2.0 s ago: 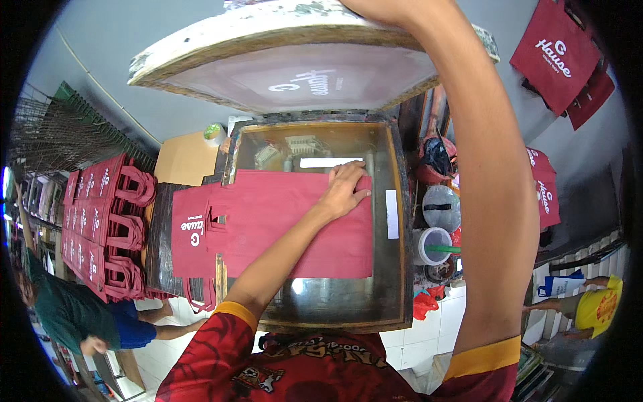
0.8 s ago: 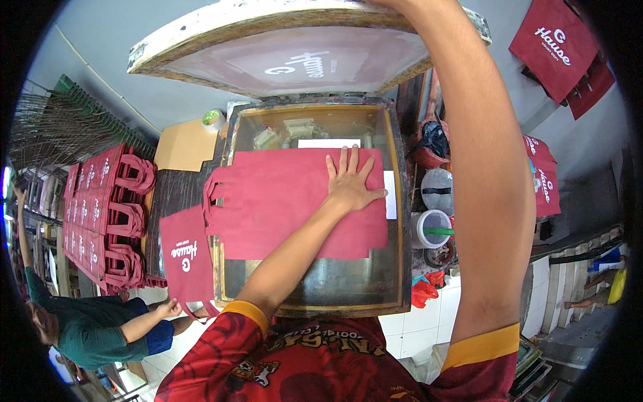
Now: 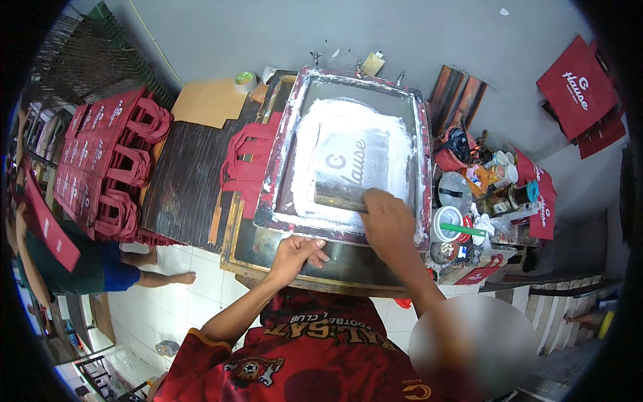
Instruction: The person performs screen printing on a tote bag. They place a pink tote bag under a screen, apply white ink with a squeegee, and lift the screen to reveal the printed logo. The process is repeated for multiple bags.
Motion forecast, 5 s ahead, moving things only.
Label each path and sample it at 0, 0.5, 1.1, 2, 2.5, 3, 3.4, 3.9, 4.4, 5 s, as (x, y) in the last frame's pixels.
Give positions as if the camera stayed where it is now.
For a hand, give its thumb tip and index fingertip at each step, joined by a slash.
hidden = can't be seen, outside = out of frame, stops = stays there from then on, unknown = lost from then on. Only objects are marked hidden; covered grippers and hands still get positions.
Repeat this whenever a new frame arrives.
hinged screen printing frame: (349, 156) (348, 156) (348, 160) (348, 160) (353, 141) (377, 40) (380, 37) (379, 37) (378, 37) (378, 51)
ink-stained squeegee: (349, 199) (339, 208) (356, 112) (339, 217) (368, 164) outside hidden hidden hidden (379, 3)
pink tote bag: (256, 156) (256, 156) (256, 156) (256, 156) (256, 156) (341, 167) (232, 170) stops
pink tote bag: hidden hidden hidden hidden hidden (323, 225) (323, 225) (324, 177) (331, 179) (336, 175)
left hand: (321, 241)/(323, 250) (325, 245)/(322, 260) (327, 221)/(336, 219) (323, 235)/(322, 207) (305, 209)/(227, 150) (279, 177)/(269, 171) (206, 166)/(186, 151) (402, 185)/(402, 153) (415, 186)/(409, 151) (422, 158)/(408, 123)
right hand: (361, 210)/(368, 198) (361, 219)/(360, 215) (361, 120)/(376, 109) (356, 228)/(361, 217) (399, 190)/(403, 160) outside outside outside outside (424, 13)/(430, 15)

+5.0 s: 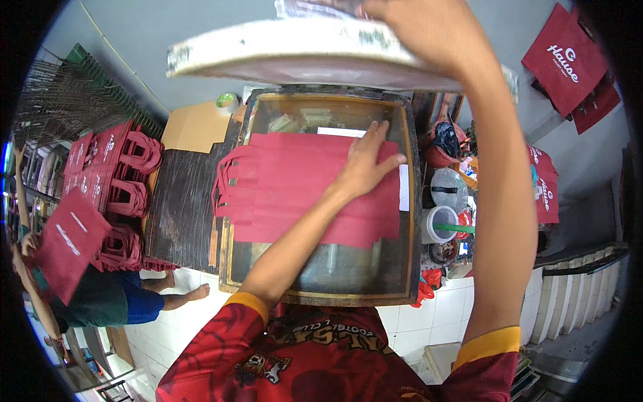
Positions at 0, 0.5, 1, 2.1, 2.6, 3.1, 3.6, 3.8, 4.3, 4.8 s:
hinged screen printing frame: (337, 58) (329, 169) (326, 166) (328, 168) (328, 168) (312, 130) (333, 49) (337, 46) stops
ink-stained squeegee: (321, 9) (327, 214) (325, 211) (322, 178) (323, 234) (330, 98) (334, 47) (335, 28) outside outside
pink tote bag: (320, 187) (237, 179) (237, 179) (237, 179) (237, 179) (237, 179) (277, 191) (196, 209) (192, 224) (192, 224)
pink tote bag: hidden hidden hidden hidden hidden hidden (353, 200) (353, 200) (307, 189) (317, 191)
left hand: (402, 161)/(384, 125) (320, 260)/(322, 267) (319, 262)/(321, 272) (312, 186)/(308, 174) (290, 263)/(272, 218) (249, 189)/(193, 144) (208, 200)/(196, 190) (218, 179)/(198, 165) (352, 160)/(354, 145) (375, 159)/(384, 148)
right hand: (370, 10)/(381, 9) (342, 228)/(344, 212) (346, 218)/(345, 211) (336, 188)/(346, 175) (342, 243)/(339, 232) (385, 123)/(379, 95) outside outside outside outside

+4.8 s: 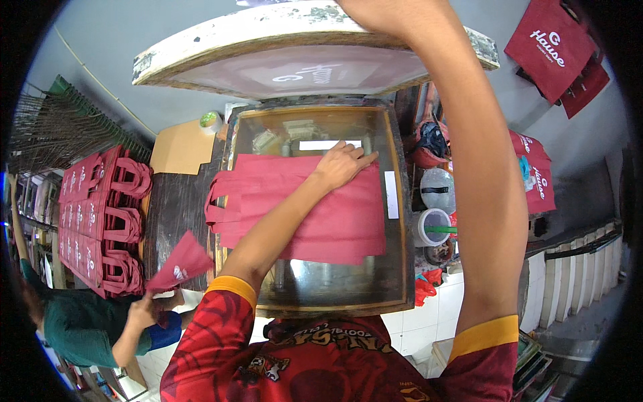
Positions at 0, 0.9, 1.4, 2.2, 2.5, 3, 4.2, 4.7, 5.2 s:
hinged screen printing frame: (313, 58) (314, 63) (314, 173) (321, 182) (320, 179) (319, 181) (319, 181) (310, 168) (309, 78)
ink-stained squeegee: (276, 2) (301, 120) (314, 177) (343, 240) (314, 143) (312, 138) (321, 235) (325, 203) (312, 13)
pink tote bag: (306, 206) (310, 197) (225, 196) (225, 196) (225, 196) (225, 196) (225, 196) (225, 196) (300, 204)
left hand: (363, 168)/(371, 156) (391, 193)/(376, 157) (285, 250)/(296, 247) (309, 281)/(309, 291) (304, 276)/(307, 285) (299, 213)/(301, 194) (286, 276)/(259, 241) (253, 245)/(182, 211) (251, 217)/(241, 210)
right hand: outside outside (334, 200)/(342, 174) (364, 246)/(363, 236) (332, 151)/(333, 137) (322, 149)/(332, 134) (335, 243)/(339, 231) (363, 217)/(358, 194) (353, 13)/(374, 2)

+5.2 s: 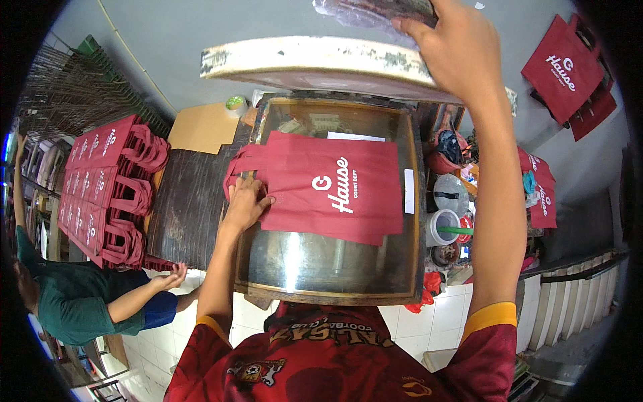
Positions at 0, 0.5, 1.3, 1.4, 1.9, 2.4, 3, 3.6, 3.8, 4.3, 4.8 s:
hinged screen printing frame: (347, 72) (355, 59) (349, 54) (350, 53) (342, 52) (348, 93) (340, 172) (336, 172) (342, 171) stops
ink-stained squeegee: (374, 13) outside outside outside outside (360, 36) (343, 199) (338, 142) (340, 126) (335, 146) (332, 206)
pink tote bag: (327, 187) (232, 224) (232, 224) (232, 224) (232, 224) hidden hidden hidden hidden hidden hidden
pink tote bag: (321, 234) (321, 234) (331, 194) (331, 194) (332, 192) (246, 178) stops
left hand: (271, 199)/(261, 191) (300, 197)/(291, 173) (399, 201)/(392, 164) (399, 202)/(392, 164) (401, 199)/(392, 162) (379, 160)/(372, 138) (321, 258)/(324, 268) (319, 261)/(323, 268) (310, 262)/(322, 263) (325, 148)/(325, 134) (323, 213)/(323, 200)
right hand: (407, 20)/(424, 14) outside outside outside outside (390, 57)/(402, 45) (355, 214)/(363, 203) (355, 153)/(359, 144) (350, 134)/(360, 122) (345, 156)/(358, 144) (345, 212)/(358, 201)

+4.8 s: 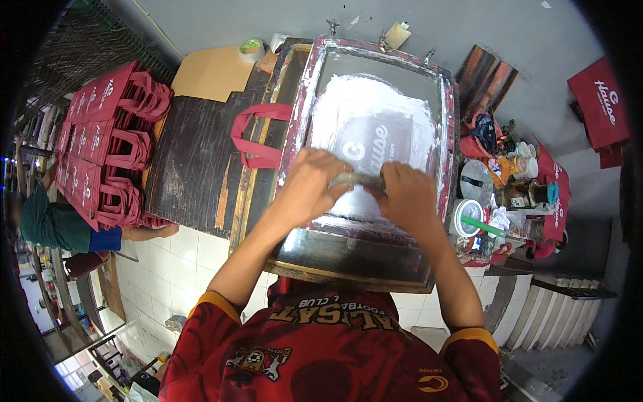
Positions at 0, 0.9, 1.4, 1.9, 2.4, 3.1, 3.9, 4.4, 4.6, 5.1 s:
ink-stained squeegee: (359, 181) (392, 163) (360, 152) (340, 153) (485, 182) (486, 183) (490, 181) (495, 181) (488, 175) (412, 167)
green ink spatula: (486, 228) (486, 228) (486, 228) (472, 217) (526, 235) (532, 221) (501, 228) (483, 234) (485, 227) (480, 217)
left hand: (349, 189)/(350, 174) (304, 210)/(300, 161) (327, 170)/(325, 141) (346, 187)/(335, 152) (467, 194)/(470, 171) (466, 198)/(474, 173) (471, 196)/(475, 176) (475, 196)/(481, 173) (468, 194)/(471, 164) (412, 195)/(405, 160)
right hand: (372, 189)/(388, 179) (398, 183)/(420, 162) (500, 157)/(510, 136) (484, 230)/(486, 225) (533, 263)/(535, 263) (537, 248)/(538, 253) (508, 246)/(511, 248) (494, 250)/(498, 250) (496, 236)/(501, 232) (455, 249)/(477, 230)

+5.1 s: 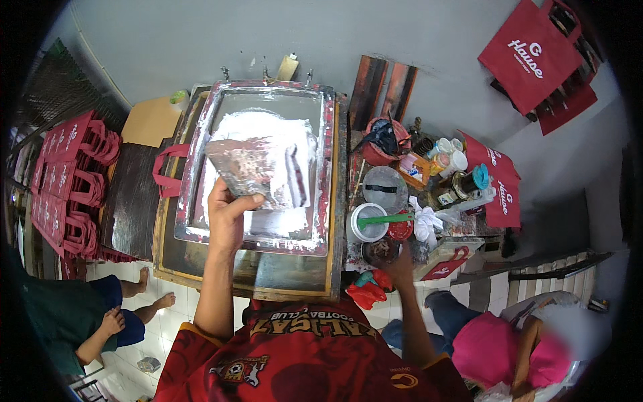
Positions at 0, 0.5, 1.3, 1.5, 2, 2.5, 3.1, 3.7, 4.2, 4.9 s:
ink-stained squeegee: (257, 173) (253, 174) (237, 159) (233, 164) (202, 165) (165, 167) (147, 171) (137, 194) (136, 184) (172, 174)
green ink spatula: (385, 219) (385, 219) (385, 219) (385, 219) (371, 220) (393, 225) (375, 184) (263, 122) (245, 168) (258, 197)
small round glass ashtray: (381, 251) (394, 259) (467, 226) (470, 226) (461, 221) (461, 221) hidden hidden hidden hidden
left hand: (260, 197)/(252, 168) (253, 200)/(243, 171) (238, 184)/(227, 157) (233, 189)/(221, 164) (209, 190)/(198, 166) (168, 191)/(158, 166) (151, 196)/(145, 173) (140, 214)/(133, 191) (138, 203)/(133, 183) (173, 193)/(167, 176)
right hand: (379, 260)/(401, 236) (381, 264)/(405, 252) (459, 230)/(475, 231) (467, 237)/(477, 237) (387, 228)/(389, 217) (415, 230)/(417, 226) (415, 214)/(414, 206) (283, 128)/(294, 126) (270, 168)/(278, 163) (287, 207)/(293, 215)

